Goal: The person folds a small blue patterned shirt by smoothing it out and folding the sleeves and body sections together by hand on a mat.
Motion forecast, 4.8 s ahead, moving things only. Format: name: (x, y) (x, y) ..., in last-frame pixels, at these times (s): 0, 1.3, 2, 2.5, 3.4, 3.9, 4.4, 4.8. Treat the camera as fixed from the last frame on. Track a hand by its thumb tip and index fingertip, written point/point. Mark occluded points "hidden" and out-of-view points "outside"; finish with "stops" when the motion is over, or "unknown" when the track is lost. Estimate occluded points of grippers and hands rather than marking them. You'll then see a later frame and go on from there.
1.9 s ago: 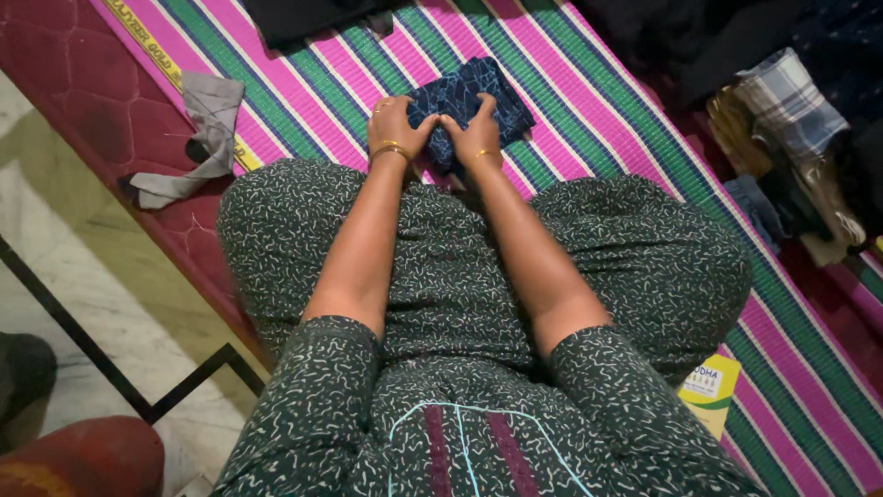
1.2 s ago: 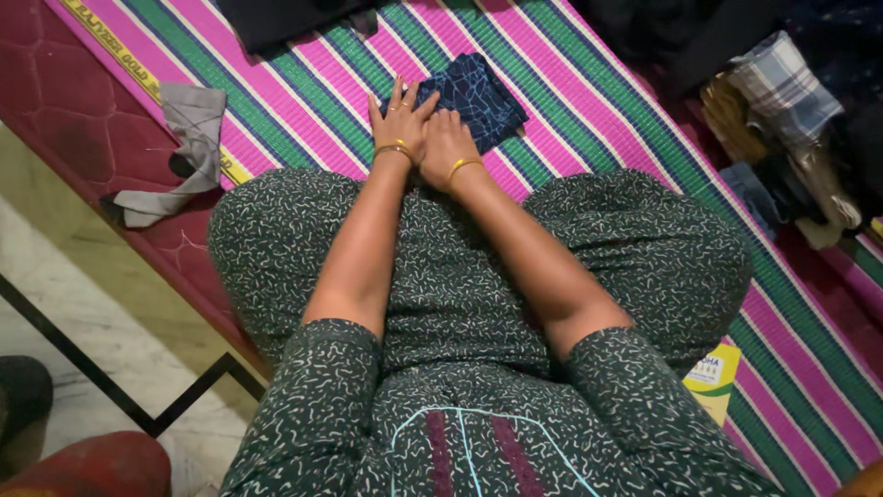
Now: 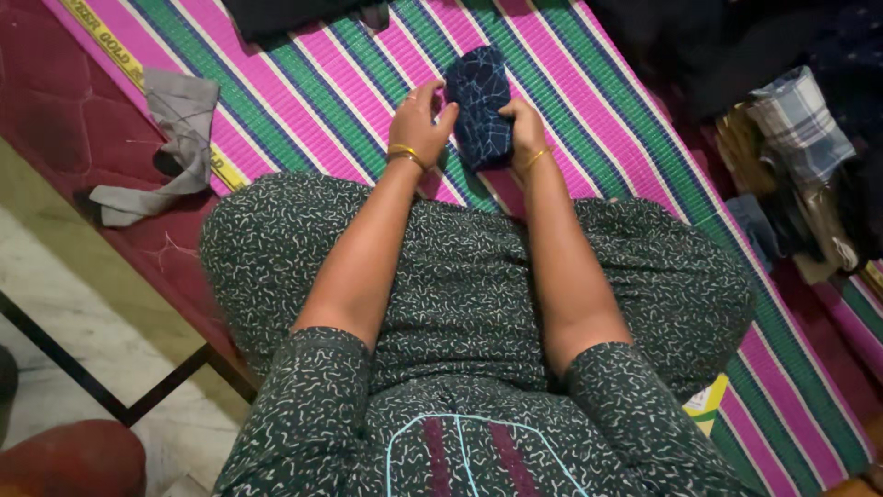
small folded blue patterned garment: (479, 106) (471, 107) (443, 122) (466, 173) (442, 161) (438, 148) (449, 147) (449, 149)
left hand: (455, 106)/(441, 85) (480, 144)/(473, 89) (448, 134)/(413, 111) (476, 186)/(469, 152) (425, 139)/(382, 139) (428, 131)/(389, 126) (450, 159)/(439, 146) (443, 155)/(436, 144)
right hand: (504, 107)/(488, 108) (451, 108)/(471, 68) (439, 164)/(471, 117) (480, 135)/(475, 133) (468, 168)/(464, 160) (471, 139)/(465, 153) (499, 132)/(481, 143) (477, 146)/(476, 140)

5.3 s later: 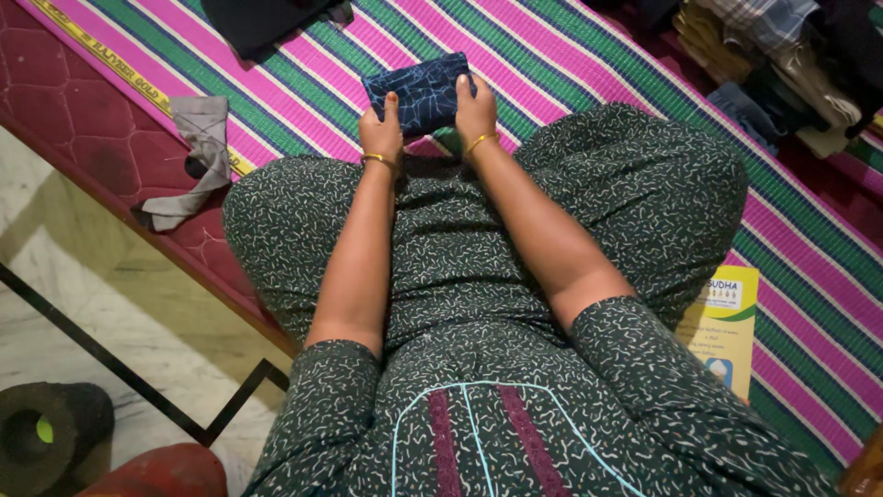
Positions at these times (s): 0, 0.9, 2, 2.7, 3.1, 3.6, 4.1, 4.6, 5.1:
small folded blue patterned garment: (418, 95) (435, 105) outside outside outside outside stops
left hand: (393, 93)/(393, 112) (398, 98)/(411, 97) (423, 133)/(420, 142) (429, 133)/(425, 136) (435, 136)/(432, 142) (440, 123)/(399, 80) (453, 131)/(373, 59) (456, 131)/(376, 53) (440, 139)/(370, 77)
right hand: (461, 76)/(467, 74) (420, 133)/(435, 83) outside (747, 10)/outside (724, 0)/outside (481, 90)/(484, 62) outside outside outside

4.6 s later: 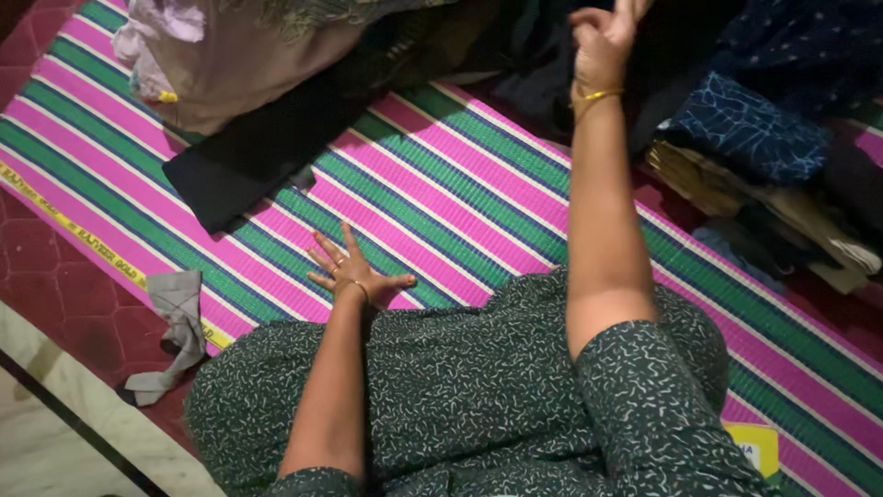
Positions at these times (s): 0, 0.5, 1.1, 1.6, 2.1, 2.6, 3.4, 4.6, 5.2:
blue patterned short-sleeved shirt with navy lining: (579, 17) (317, 188) (409, 246) (378, 263) (373, 297) (333, 257) (413, 230) (388, 241) (373, 239)
left hand: (416, 283)/(337, 221) (407, 285)/(338, 236) (367, 241)/(368, 240) (380, 261)/(370, 245) (310, 257)/(297, 255) (343, 277)/(320, 248) (318, 248)/(338, 251) (334, 290)/(325, 274) (247, 255)/(269, 244)
right hand: (580, 28)/outside (351, 159)/(335, 141) (476, 187)/(467, 168) (395, 211)/(387, 199) (374, 293)/(347, 262) (414, 210)/(388, 154) (451, 188)/(456, 167) (464, 216)/(483, 184) (505, 135)/(504, 133)

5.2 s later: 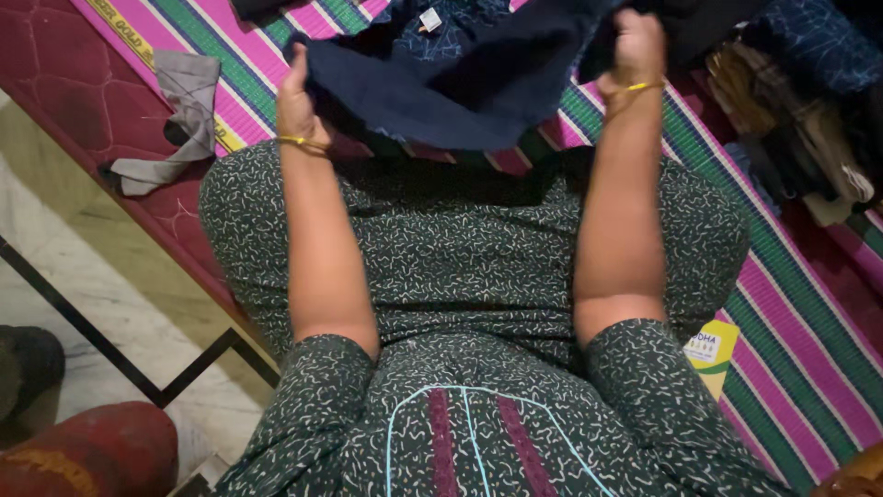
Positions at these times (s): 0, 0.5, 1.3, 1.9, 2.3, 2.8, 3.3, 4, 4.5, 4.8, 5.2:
blue patterned short-sleeved shirt with navy lining: (455, 76) (478, 66) (449, 86) (453, 95) (455, 98) (432, 98) (441, 119) (451, 121) (465, 118) (457, 112) (468, 111)
left hand: (307, 48)/(330, 47) (301, 25)/outside (325, 62)/(311, 47) (411, 92)/(413, 96) (409, 128)/(428, 100) (435, 108)/(415, 111) (439, 165)/(423, 158) (398, 78)/(383, 84) (377, 75)/(358, 67) (395, 51)/(400, 64) (405, 57)/(413, 61)
right hand: (618, 8)/(618, 5) outside (546, 109)/(571, 98) (554, 88)/(580, 67) (546, 80)/(556, 82) (447, 168)/(441, 154) (486, 97)/(504, 51) (462, 65)/(496, 35) (566, 26)/(577, 13) (500, 31)/(508, 26) (480, 52)/(481, 40)

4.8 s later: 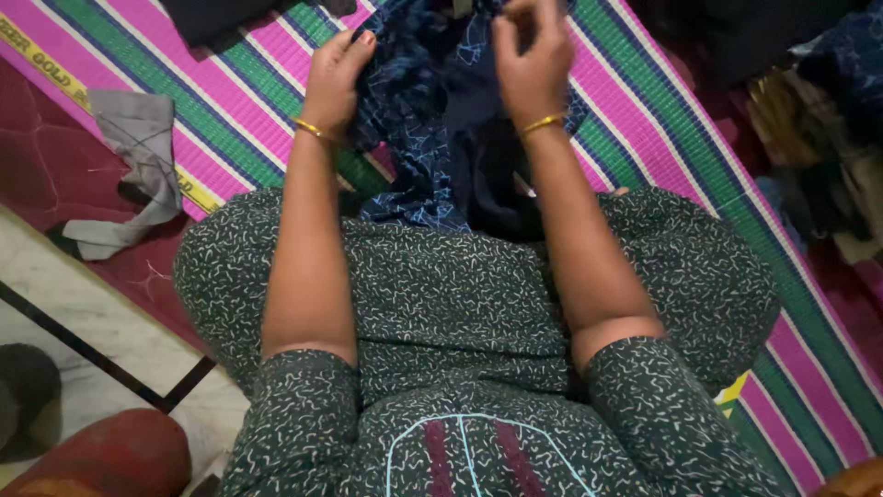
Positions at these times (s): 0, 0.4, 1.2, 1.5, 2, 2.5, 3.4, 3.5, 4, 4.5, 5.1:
left hand: (372, 37)/(379, 50) (384, 50)/(395, 51) (450, 85)/(417, 23) (437, 78)/(424, 34) (369, 32)/(361, 69) (336, 28)/(352, 46) (357, 36)/(335, 45) (361, 34)/(341, 48) (424, 79)/(408, 24) (435, 106)/(424, 56) (373, 60)/(325, 19)
right hand: (501, 17)/(511, 10) (476, 39)/(478, 18) (434, 67)/(438, 47) (433, 84)/(424, 54) (547, 22)/(560, 21) (579, 4)/outside (527, 7)/(549, 10) (512, 6)/(529, 18) (448, 59)/(468, 57) (447, 91)/(436, 44) (520, 79)/(537, 54)

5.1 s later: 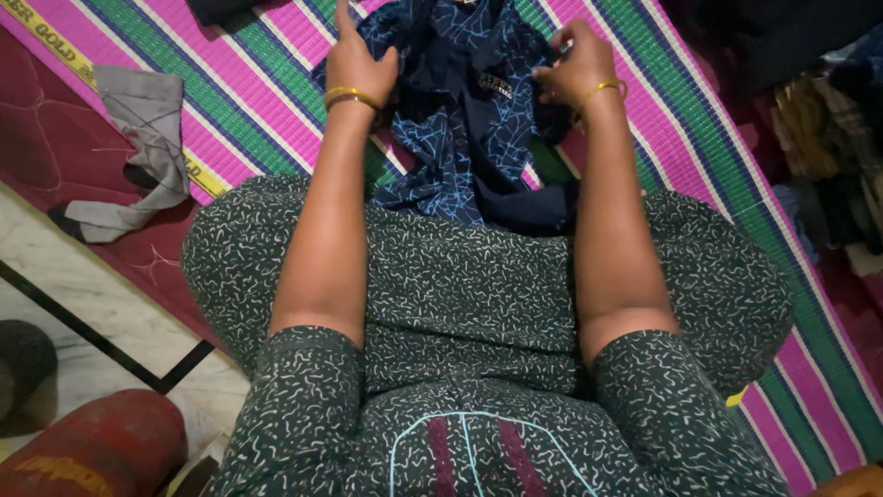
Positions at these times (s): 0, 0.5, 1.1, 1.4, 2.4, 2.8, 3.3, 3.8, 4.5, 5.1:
blue patterned short-sleeved shirt with navy lining: (466, 113) (476, 85) (478, 91) (479, 79) (463, 50) (462, 54) (463, 41) (460, 40) (467, 61) (473, 49)
left hand: (387, 48)/(338, 2) (361, 26)/outside (368, 69)/(341, 76) (380, 63)/(347, 69) (391, 119)/(389, 100) (401, 124)/(384, 120) (375, 129)/(369, 102) (344, 129)/(340, 120) (383, 134)/(349, 132) (388, 109)/(370, 102)

